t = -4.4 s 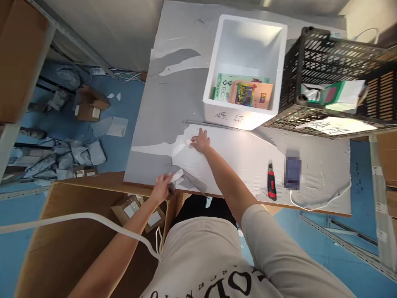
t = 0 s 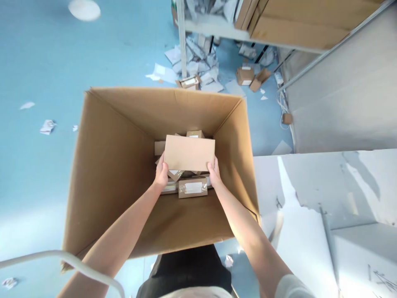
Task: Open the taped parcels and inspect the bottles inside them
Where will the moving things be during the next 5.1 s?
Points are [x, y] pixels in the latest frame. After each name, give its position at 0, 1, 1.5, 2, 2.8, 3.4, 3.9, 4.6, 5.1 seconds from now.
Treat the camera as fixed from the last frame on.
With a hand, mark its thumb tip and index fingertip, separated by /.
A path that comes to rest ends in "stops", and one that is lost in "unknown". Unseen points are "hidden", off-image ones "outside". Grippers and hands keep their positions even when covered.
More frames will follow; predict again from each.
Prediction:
small brown cardboard parcel: [190, 153] [218, 253] outside outside outside outside outside outside outside
right hand: [209, 164]/[211, 154] outside/[266, 238] outside outside unknown

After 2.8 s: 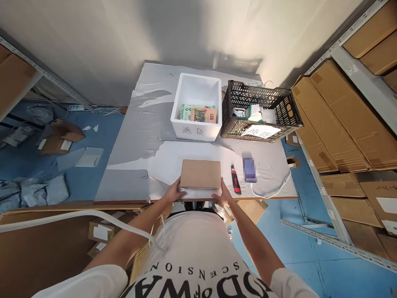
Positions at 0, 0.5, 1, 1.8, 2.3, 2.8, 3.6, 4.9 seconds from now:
left hand: [188, 192]/[184, 176] [183, 175]/[184, 178] [179, 173]/[182, 177] [184, 175]/[183, 182] [182, 175]/[181, 182] [183, 187]/[184, 182] [179, 173]/[180, 180] [181, 179]/[182, 177]

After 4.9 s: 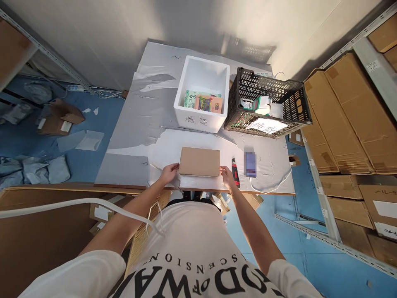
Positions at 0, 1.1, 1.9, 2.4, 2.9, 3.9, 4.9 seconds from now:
red and black utility knife: [235, 173] [234, 167] [196, 160] [206, 161] [245, 164] [233, 177] [223, 149]
left hand: [181, 168]/[183, 166] [183, 161]/[182, 168] [192, 174]/[201, 171] [192, 174]/[200, 170] [194, 173]/[200, 169] [200, 173]/[200, 150] [182, 167]/[181, 165]

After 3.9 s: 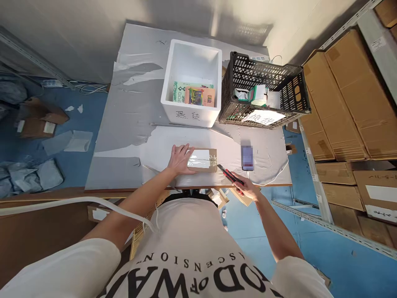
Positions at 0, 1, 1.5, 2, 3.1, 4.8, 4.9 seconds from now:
small brown cardboard parcel: [196, 160] [194, 158] [192, 159] hidden [189, 156] stops
red and black utility knife: [230, 175] [216, 148] [207, 142] [209, 182] [217, 165] [230, 170] [225, 166]
left hand: [195, 172]/[194, 149] [174, 168]/[175, 166] [182, 177]/[179, 174] unknown
right hand: [232, 183]/[228, 171] [217, 146]/[218, 145] [210, 142]/[212, 139] [212, 182]/[211, 179] [218, 164]/[219, 157] [231, 173]/[233, 164] [227, 172]/[229, 164]

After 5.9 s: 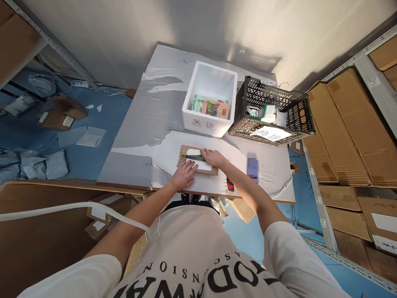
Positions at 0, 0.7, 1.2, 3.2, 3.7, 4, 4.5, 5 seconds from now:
white paper slips: hidden hidden [199, 163] [201, 166] [200, 166] [200, 166] [198, 168] [217, 165]
left hand: [193, 179]/[198, 166] [185, 172]/[188, 152] [182, 165]/[187, 148] [198, 169]/[195, 165] unknown
right hand: [206, 157]/[202, 153] [207, 156]/[202, 153] [204, 172]/[200, 169] unknown

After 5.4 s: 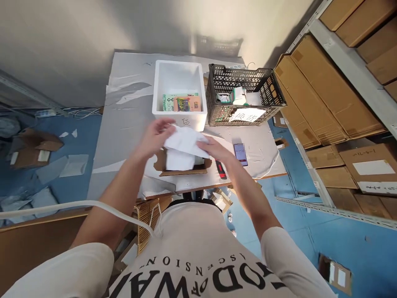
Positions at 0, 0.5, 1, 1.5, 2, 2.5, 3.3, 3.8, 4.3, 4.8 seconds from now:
small brown cardboard parcel: [183, 166] [183, 166] [179, 159] [182, 161] [184, 158] [178, 136] stops
white paper slips: [183, 147] [134, 161] [138, 167] stops
green and white product box: hidden hidden [180, 159] [179, 158] [180, 152] [192, 162] [186, 165] [185, 167] [183, 167] [181, 169]
left hand: [174, 130]/[173, 124] [116, 169]/[115, 170] [176, 177]/[174, 168] [177, 175]/[181, 169] [177, 169]/[181, 165] [175, 152]/[177, 143] [185, 171]/[186, 166] [183, 174]/[183, 168] [185, 176]/[182, 160] [184, 175]/[183, 161]
right hand: [194, 144]/[189, 142] [142, 150]/[143, 140] [196, 161]/[194, 160] [194, 163]/[191, 151] [183, 158]/[179, 150] [197, 170]/[193, 163] [189, 165]/[185, 158] [188, 163]/[188, 166] [185, 168]/[188, 166] [184, 173]/[184, 168]

